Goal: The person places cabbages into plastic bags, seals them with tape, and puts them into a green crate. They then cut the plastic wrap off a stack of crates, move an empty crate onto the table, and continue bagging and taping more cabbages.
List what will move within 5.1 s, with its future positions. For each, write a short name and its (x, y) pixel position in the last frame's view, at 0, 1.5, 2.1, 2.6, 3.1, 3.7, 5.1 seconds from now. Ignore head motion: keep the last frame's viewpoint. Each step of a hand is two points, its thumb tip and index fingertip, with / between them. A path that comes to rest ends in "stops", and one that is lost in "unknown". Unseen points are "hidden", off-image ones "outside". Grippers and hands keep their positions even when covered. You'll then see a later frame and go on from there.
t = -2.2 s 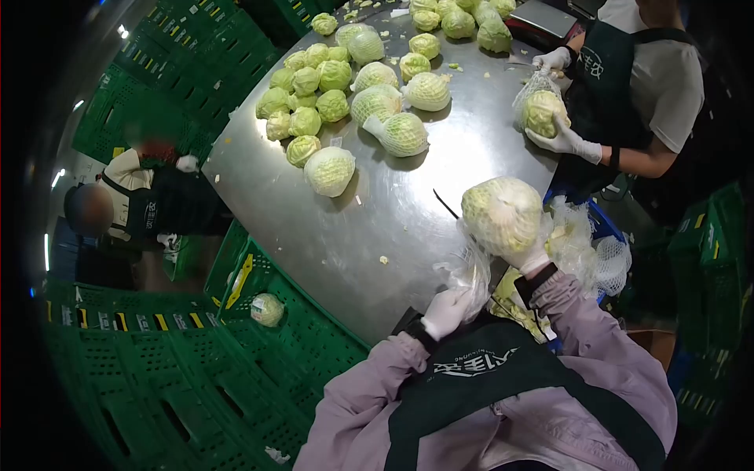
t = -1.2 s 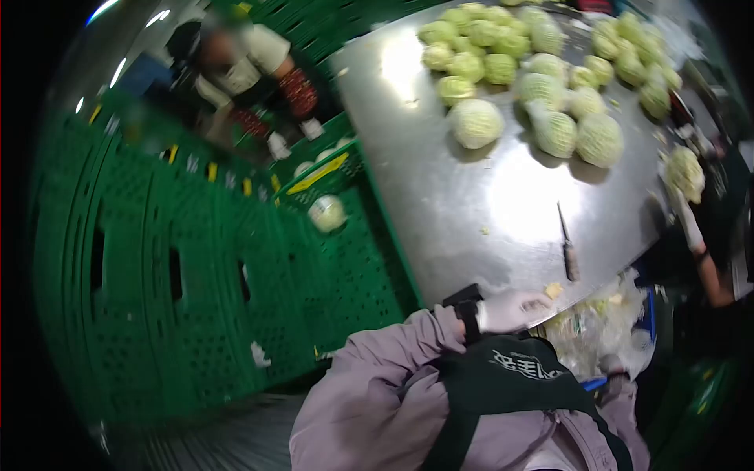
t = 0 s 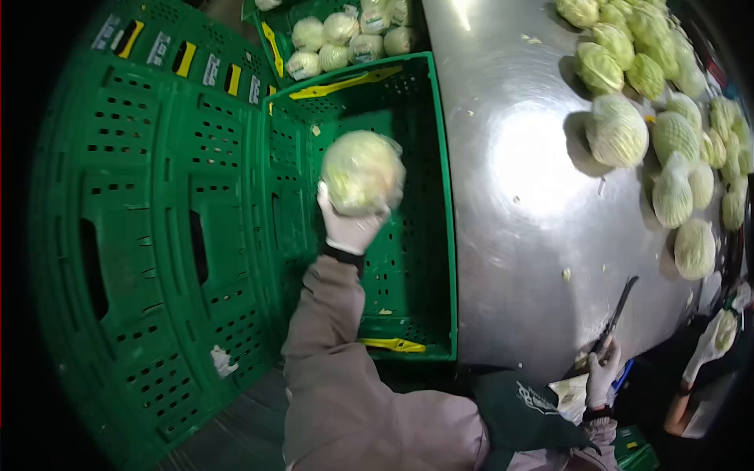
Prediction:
cabbage in foam net: (362, 173) (606, 397) (591, 417) (612, 400) (580, 402) outside (565, 450)
curved knife: (614, 320) (628, 341) stops
clear plastic bag with label: (362, 173) (612, 402) (596, 419) (621, 394) (586, 399) (605, 470) (589, 447)
left hand: (321, 182)/(361, 166) (579, 411)/(578, 405) (594, 375)/(602, 364) (624, 373)/(604, 399) (542, 388)/(555, 376) (598, 444)/(596, 432) (574, 430)/(583, 410)
right hand: (593, 358)/(610, 338) (624, 423)/(618, 423) (616, 450)/(614, 453) (619, 400)/(639, 375) (625, 386)/(619, 394) (641, 461)/outside (575, 465)/(584, 459)

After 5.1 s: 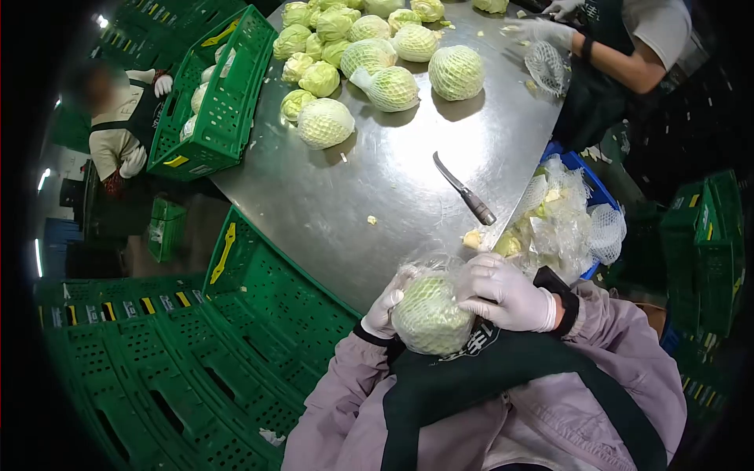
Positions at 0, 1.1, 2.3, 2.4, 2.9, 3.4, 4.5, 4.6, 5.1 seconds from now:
cabbage in foam net: (432, 313) (450, 313) (456, 264) (458, 263) (521, 267) (571, 270) (546, 269) (557, 260) (558, 212)
clear plastic bag with label: (432, 292) (450, 274) (424, 263) (421, 266) (384, 273) (539, 238) (539, 238) (539, 238) hidden
left hand: (403, 294)/(427, 273) (443, 254)/(468, 256) (381, 250)/(388, 266) (346, 261)/(355, 272) (265, 252)/(270, 266) (491, 276)/(495, 269) (541, 256)/(531, 257) (549, 245)/(551, 259) (537, 195)/(556, 204)
right hand: (468, 315)/(461, 303) (449, 198)/(449, 206) (476, 227)/(477, 235) (504, 209)/(501, 215) (506, 211)/(504, 223) (609, 274)/(609, 270) (565, 259)/(563, 266) (573, 255)/(569, 258) (587, 248)/(578, 245)

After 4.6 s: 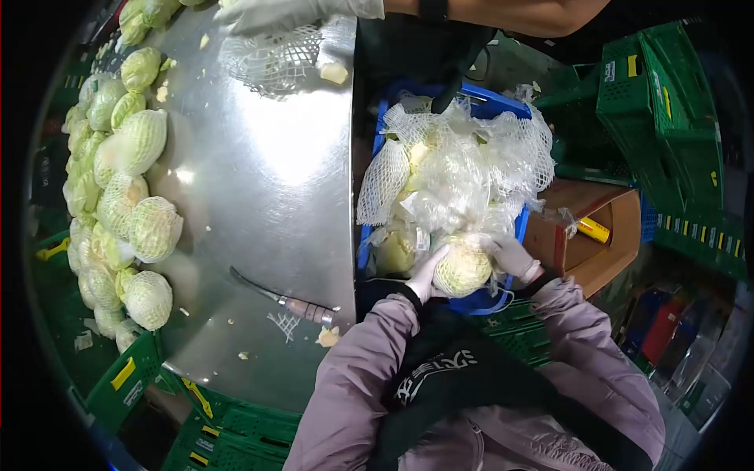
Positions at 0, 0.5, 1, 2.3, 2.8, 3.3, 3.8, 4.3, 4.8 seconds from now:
cabbage in foam net: (461, 267) (402, 287) (238, 218) (173, 177) stops
curved knife: (284, 300) (284, 300) (284, 300) (564, 200) (527, 221) (562, 224) (518, 259) (453, 392) hidden
left hand: (444, 247)/(458, 252) (349, 299)/(399, 264) (213, 277)/(245, 236) (421, 249)/(381, 217) (445, 235)/(419, 213) (458, 265)/(431, 246) (457, 331)/(450, 320) (513, 435)/(498, 432) unknown
right hand: (482, 244)/(480, 244) (493, 253)/(478, 249) (383, 274)/(376, 256) (557, 221)/(561, 213) (494, 222)/(495, 218) (577, 240)/(572, 238) (545, 279)/(539, 272) (491, 394)/(489, 390) unknown

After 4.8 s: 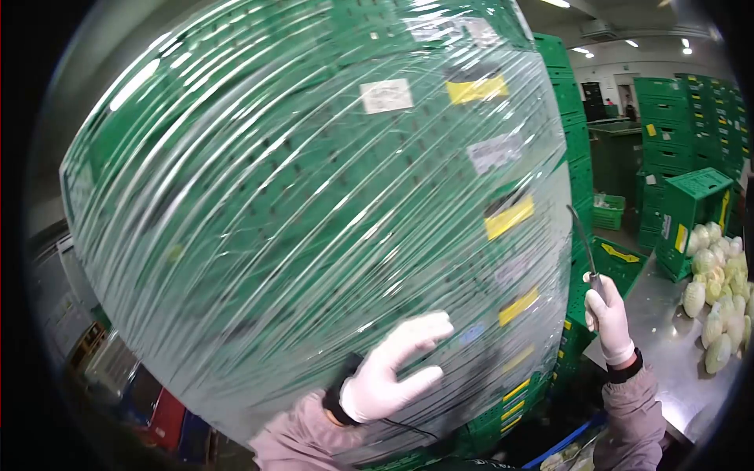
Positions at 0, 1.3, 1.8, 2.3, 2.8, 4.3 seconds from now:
curved knife: (589, 259) (550, 247) (622, 362) (549, 339) (510, 374) hidden
left hand: (437, 372)/(446, 329) outside (298, 11)/(276, 21) (325, 17)/(296, 26) (323, 19)/(295, 28) (335, 21)/(306, 35)
right hand: (589, 293)/(587, 283) (546, 278)/(541, 285) (616, 360)/(613, 365) (548, 370)/(551, 354) (505, 400)/(510, 385) (481, 437)/(481, 430)

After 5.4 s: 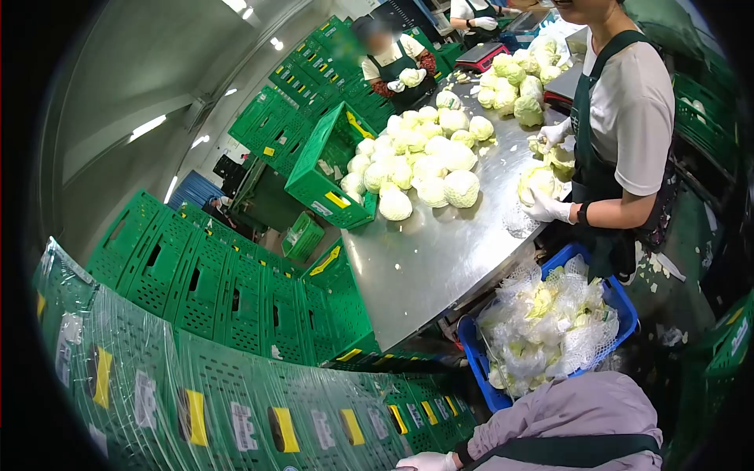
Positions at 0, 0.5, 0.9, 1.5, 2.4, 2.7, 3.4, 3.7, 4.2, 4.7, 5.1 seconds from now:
curved knife: hidden hidden hidden (384, 466) (456, 291) (429, 268) (426, 266) (418, 269) (413, 273) (393, 259) (379, 248)
empty green crate: (336, 300) (336, 300) (336, 300) (336, 300) (334, 301) (340, 302) (334, 293) (333, 279) (329, 278) (328, 268) (332, 260)
right hand: outside outside/(397, 470) outside outside/(409, 467) (456, 311)/(457, 309) (429, 286)/(431, 284) (421, 283)/(425, 281) (413, 286)/(418, 284) (410, 290)/(413, 289) (390, 274)/(394, 272) (377, 262)/(382, 260)

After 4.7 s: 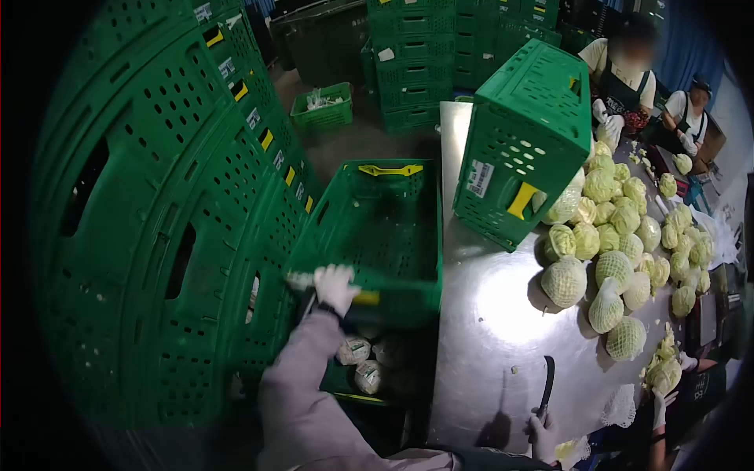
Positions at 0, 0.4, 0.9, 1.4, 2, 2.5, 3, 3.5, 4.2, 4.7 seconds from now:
pale cabbage in foam net: (564, 281) (564, 281) (564, 281) (564, 281) (564, 281) (564, 281) (564, 281) (564, 281) (572, 284) (600, 290)
curved knife: (545, 394) (542, 365) (527, 364) (505, 365) (517, 354) (511, 367) (511, 356) (552, 368) (601, 307) (600, 297)
empty green crate: (375, 235) (379, 211) (382, 208) (381, 190) (396, 146) (396, 146) (396, 146) (396, 146) hidden hidden
left hand: (359, 289)/(353, 279) (436, 269)/(426, 249) (389, 226)/(379, 191) (381, 252)/(378, 232) (420, 238)/(422, 224) (360, 377)/(341, 382) (286, 306)/(304, 279) (330, 294)/(346, 271) (568, 268)/(552, 258) (563, 243)/(551, 236)
right hand: (533, 417)/(534, 413) (529, 390)/(531, 384) (516, 390)/(519, 384) (498, 388)/(499, 384) (508, 380)/(509, 376) (503, 393)/(503, 386) (504, 383)/(505, 375) (553, 390)/(559, 378) (589, 322)/(588, 321) (587, 310)/(587, 302)

